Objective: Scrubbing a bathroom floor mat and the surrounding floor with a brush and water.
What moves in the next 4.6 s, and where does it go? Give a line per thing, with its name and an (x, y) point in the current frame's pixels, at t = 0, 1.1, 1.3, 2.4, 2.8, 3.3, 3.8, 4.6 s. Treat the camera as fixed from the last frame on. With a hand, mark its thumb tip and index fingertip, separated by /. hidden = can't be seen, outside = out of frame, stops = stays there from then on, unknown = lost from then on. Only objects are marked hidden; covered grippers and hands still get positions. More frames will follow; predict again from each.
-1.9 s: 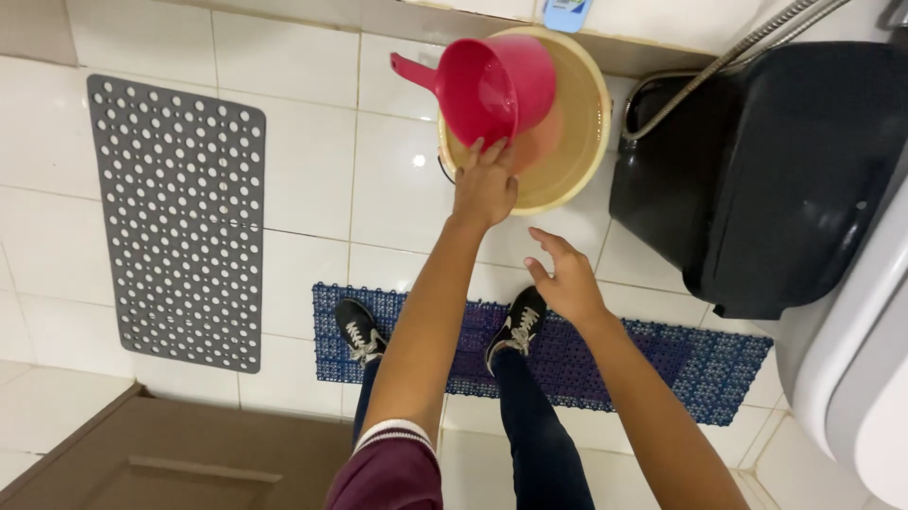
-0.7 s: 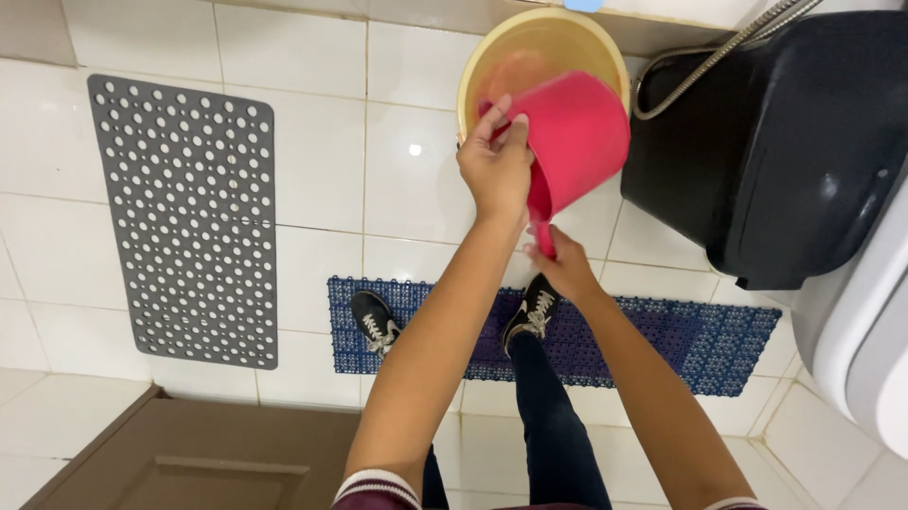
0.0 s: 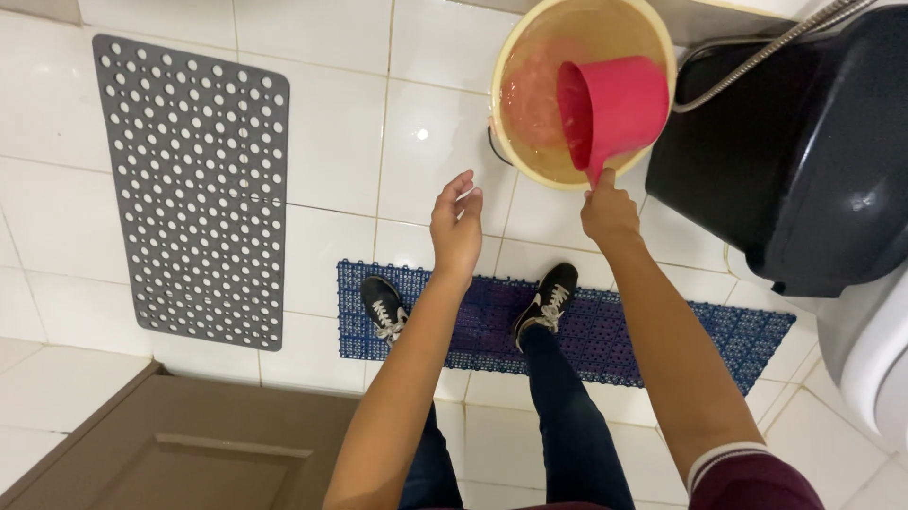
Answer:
pink plastic water dipper: (613, 111) (465, 132) (379, 146) (0, 408) outside outside (172, 203) (584, 155)
left hand: (477, 193)/(471, 173) (402, 234)/(409, 223) (362, 245)/(368, 232) (156, 349)/(165, 336) (122, 399)/(129, 391) (62, 455)/(88, 418) (90, 378)/(130, 334) (306, 279)/(352, 255)
right hand: (587, 196)/(604, 181) (504, 224)/(518, 210) (444, 232)/(454, 213) (158, 408)/(158, 389) (100, 451)/(90, 437) (103, 452)/(45, 449) (265, 260)/(249, 220) (599, 219)/(616, 181)

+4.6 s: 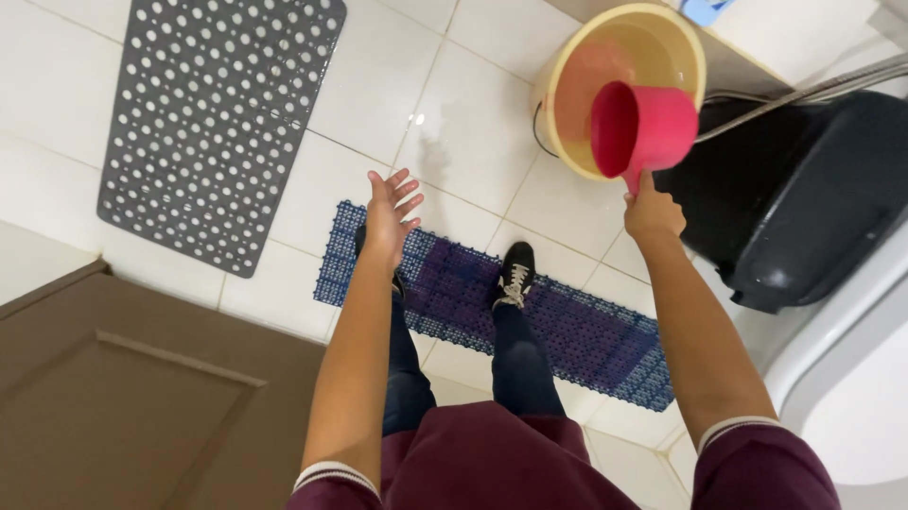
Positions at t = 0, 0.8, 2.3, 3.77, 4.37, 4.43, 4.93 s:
pink plastic water dipper: (643, 129) (609, 102) (313, 67) (672, 162) (596, 160) (593, 161) (621, 184)
left hand: (371, 173)/(407, 170) (374, 212)/(406, 207) (205, 255)/(253, 236) (457, 212)/(479, 220) (429, 218)/(451, 224) (427, 218)/(449, 225) (427, 232)/(450, 238)
right hand: (626, 197)/(647, 168) (621, 154)/(623, 165) (327, 166)/(350, 169) (643, 225)/(653, 198) (590, 178)/(606, 163) (586, 173)/(599, 164) (624, 168)/(625, 179)

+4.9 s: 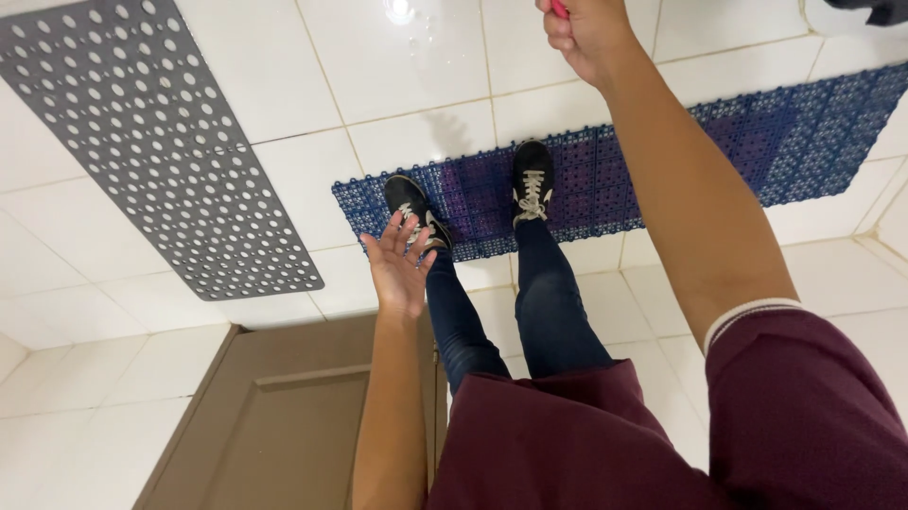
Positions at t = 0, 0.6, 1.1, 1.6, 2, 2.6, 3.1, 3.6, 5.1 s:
pink plastic water dipper: (559, 7) (643, 78) (733, 301) (764, 331) (833, 332) (903, 352) (804, 322) (774, 308) outside
left hand: (360, 235)/(400, 213) (423, 253)/(456, 237) (468, 292)/(481, 280) (674, 313)/(661, 306) (701, 314)/(678, 307) (735, 291)/(709, 288) (687, 297)/(670, 291) (616, 306)/(612, 298) (402, 209)/(448, 191)
right hand: outside (649, 239)/(650, 193) (680, 356)/(679, 340) (714, 360)/(710, 355) (774, 350)/(769, 349) (867, 352)/(861, 355) (735, 339)/(745, 345) (674, 355)/(697, 350) outside

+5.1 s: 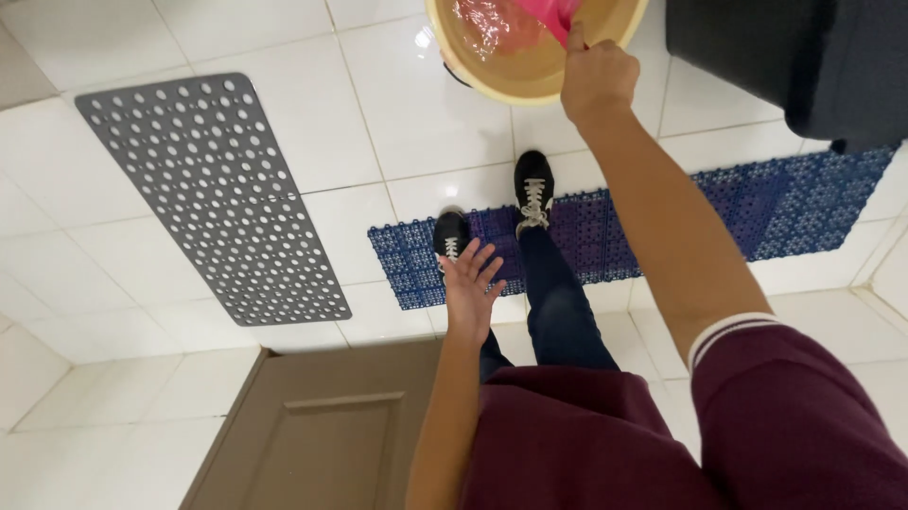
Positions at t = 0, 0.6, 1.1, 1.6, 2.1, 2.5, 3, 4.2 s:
pink plastic water dipper: (546, 10) (542, 24) (702, 175) (725, 353) (751, 383) (835, 428) (821, 401) (603, 165)
left hand: (440, 259)/(477, 242) (404, 264)/(440, 245) (461, 288)/(493, 270) (593, 323)/(590, 313) (644, 313)/(627, 302) (658, 323)/(644, 313) (608, 291)/(596, 280) (425, 326)/(466, 299)
right hand: (582, 82)/(581, 29) (563, 129)/(573, 93) (625, 314)/(646, 274) (672, 383)/(672, 374) (752, 399)/(751, 402) (818, 452)/(809, 448) (815, 397)/(818, 397) (615, 287)/(622, 264)

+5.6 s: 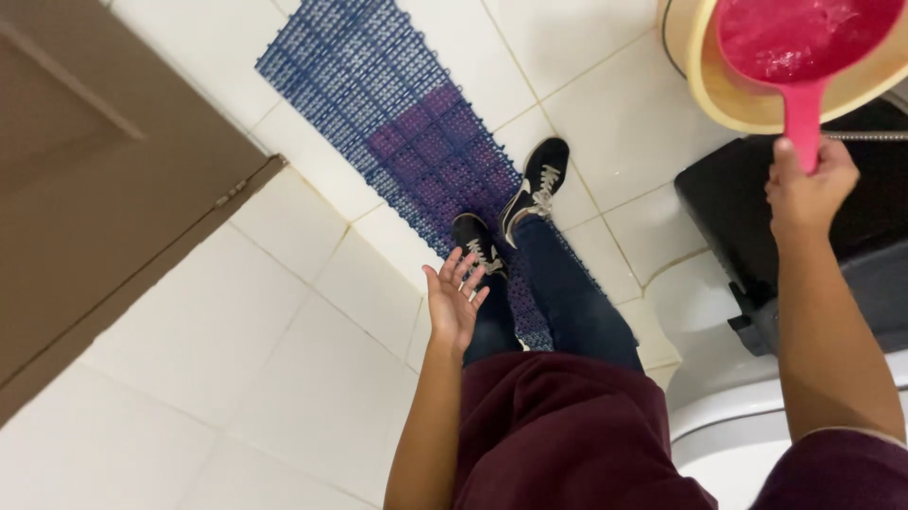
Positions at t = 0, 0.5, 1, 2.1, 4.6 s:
pink plastic water dipper: (802, 31) (613, 115) (493, 171) hidden (710, 46)
left hand: (422, 267)/(459, 249) (381, 324)/(416, 295) (374, 395)/(403, 362) (373, 388)/(401, 350) (497, 73)/(507, 52)
right hand: (778, 143)/(789, 150) (646, 246)/(654, 246) (514, 279)/(534, 273) unknown

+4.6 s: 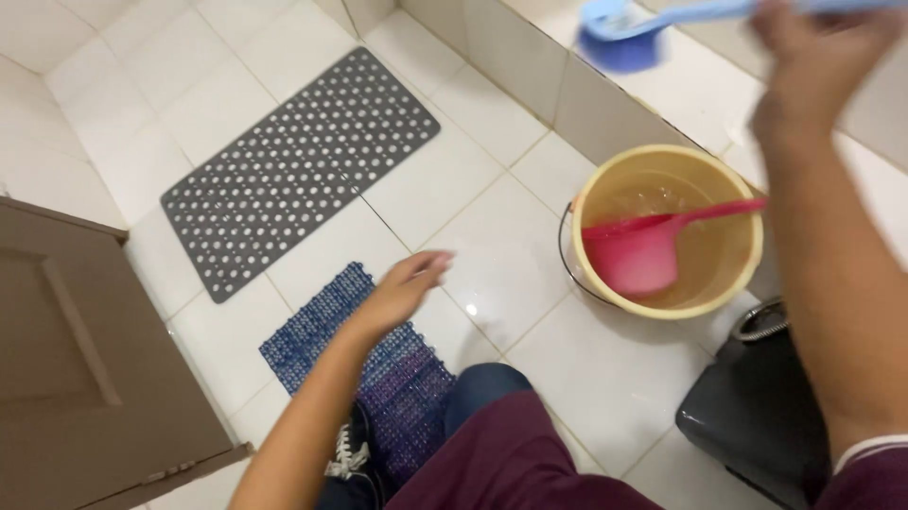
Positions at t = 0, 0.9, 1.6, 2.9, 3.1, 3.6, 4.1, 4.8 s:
light blue long-handled scrub brush: (738, 9) (441, 330) (495, 301) (416, 359) (401, 356) (398, 386) (414, 443) (357, 448)
left hand: (440, 258)/(452, 256) (438, 302)/(449, 311) (386, 284)/(397, 285) (334, 330)/(337, 326) (315, 333)/(318, 326) (246, 438)/(248, 421) (420, 476)/(414, 455) (406, 484)/(406, 459)
right hand: (714, 11)/outside (438, 334)/(440, 326) (476, 323)/(484, 298) (447, 386)/(420, 355) (426, 379)/(401, 352) (404, 424)/(418, 384) (446, 505)/(443, 465) (388, 486)/(365, 440)

